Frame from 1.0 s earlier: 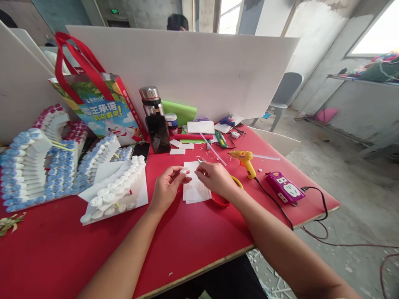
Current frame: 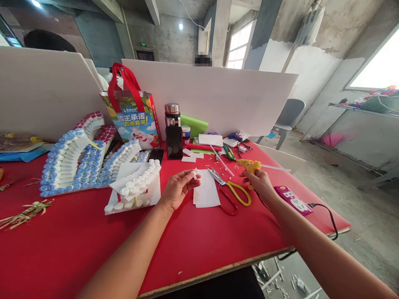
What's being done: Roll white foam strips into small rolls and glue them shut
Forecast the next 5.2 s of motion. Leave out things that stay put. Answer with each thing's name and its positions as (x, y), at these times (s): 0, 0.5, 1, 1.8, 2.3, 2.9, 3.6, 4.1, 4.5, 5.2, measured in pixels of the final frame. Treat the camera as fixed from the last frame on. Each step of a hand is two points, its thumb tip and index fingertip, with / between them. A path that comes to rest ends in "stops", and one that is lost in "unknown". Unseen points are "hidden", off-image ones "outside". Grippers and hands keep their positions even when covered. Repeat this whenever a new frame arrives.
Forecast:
yellow hot glue gun: (251, 167) (221, 173) (218, 175) stops
right hand: (243, 171)/(244, 176) (213, 176)/(216, 187) (211, 181)/(217, 192) (211, 182)/(219, 194) (211, 182)/(220, 194) (212, 180)/(220, 192) (212, 180)/(218, 191) (212, 180)/(219, 192) (212, 182)/(221, 196) (212, 182)/(221, 196)

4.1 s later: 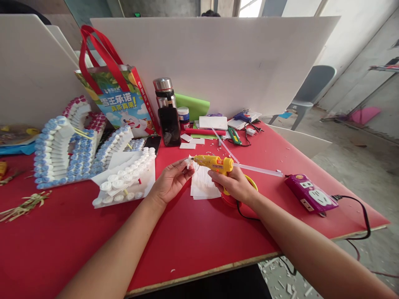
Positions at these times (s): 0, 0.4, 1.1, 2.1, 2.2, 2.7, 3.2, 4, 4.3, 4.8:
small white foam roll: (189, 162) (188, 160) (189, 160) (191, 162) (192, 163) (192, 166) (193, 167) (197, 171) stops
yellow hot glue gun: (219, 165) (218, 166) (217, 166) (255, 152) (255, 153) (257, 157) stops
left hand: (186, 163)/(188, 162) (186, 162)/(188, 160) (186, 161)/(188, 157) (189, 163)/(191, 158) (190, 164)/(192, 159) (191, 166)/(194, 162) (193, 168)/(194, 166) (202, 175)/(200, 172) stops
right hand: (209, 172)/(218, 184) (209, 173)/(220, 189) (208, 174)/(219, 189) (243, 155)/(246, 166) unknown

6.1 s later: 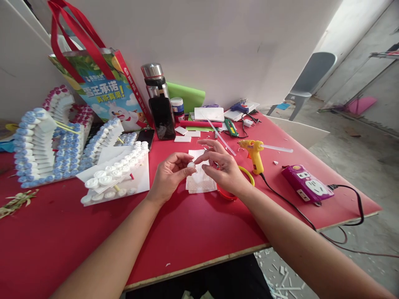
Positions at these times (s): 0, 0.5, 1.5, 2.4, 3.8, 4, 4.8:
small white foam roll: (191, 166) (192, 167) (184, 163) (182, 162) (191, 164) (192, 165) (192, 167)
left hand: (196, 169)/(192, 159) (197, 170)/(195, 163) (185, 158)/(183, 160) (182, 160)/(183, 159) (192, 166)/(189, 160) (194, 167)/(190, 162) (196, 170)/(192, 166)
right hand: (207, 167)/(195, 165) (208, 167)/(196, 167) (205, 161)/(203, 151) (204, 157)/(206, 161) (198, 167)/(193, 165) (198, 168)/(193, 166) (200, 169)/(194, 168)

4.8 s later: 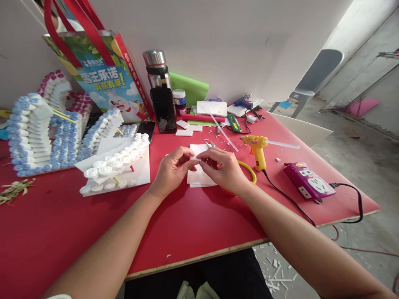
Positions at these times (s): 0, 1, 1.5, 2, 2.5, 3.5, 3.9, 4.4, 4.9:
left hand: (199, 163)/(194, 159) (200, 163)/(195, 152) (204, 168)/(202, 155) (203, 170)/(207, 151) (199, 164)/(195, 139) (199, 160)/(195, 143) (196, 156)/(192, 142) (194, 155)/(188, 139) (199, 164)/(195, 143)
right hand: (203, 163)/(197, 161) (205, 163)/(198, 161) (203, 151)/(205, 157) (204, 154)/(209, 161) (203, 156)/(196, 153) (204, 162)/(193, 162) (204, 160)/(195, 160) (209, 147)/(215, 153) (218, 137)/(226, 156)

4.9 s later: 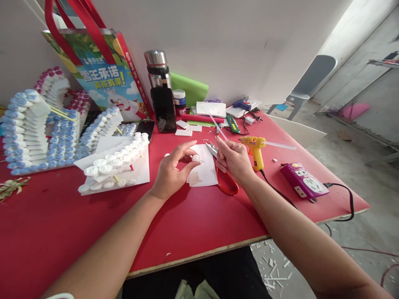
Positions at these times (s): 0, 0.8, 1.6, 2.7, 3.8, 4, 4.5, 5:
left hand: (199, 163)/(196, 143) (198, 163)/(193, 143) (199, 163)/(195, 144) (200, 164)/(193, 151) (203, 166)/(198, 160) (204, 167)/(198, 159) (203, 166)/(204, 157) (198, 159)/(195, 154)
right hand: (218, 137)/(226, 156) (226, 137)/(224, 136) (218, 142)/(218, 141) (215, 145)/(219, 152) (202, 159)/(200, 161) (202, 160)/(200, 159) (205, 162)/(200, 156) (201, 156)/(199, 157)

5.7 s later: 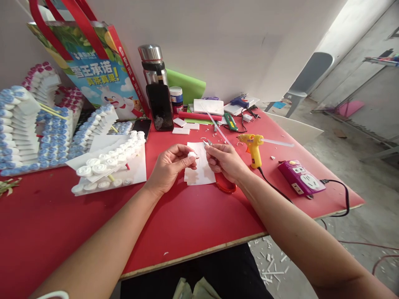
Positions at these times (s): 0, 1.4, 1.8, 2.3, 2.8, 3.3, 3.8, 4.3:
scissors with red and yellow handles: (224, 170) (222, 163) (232, 158) (220, 171) (217, 172) (216, 173) (231, 164) (220, 173)
right hand: (204, 145)/(211, 158) (227, 172)/(229, 164) (228, 166)/(230, 158) (211, 191)/(219, 166) (208, 190)/(215, 165) (207, 187)/(214, 168) (217, 176)/(224, 159) (210, 190)/(217, 165)

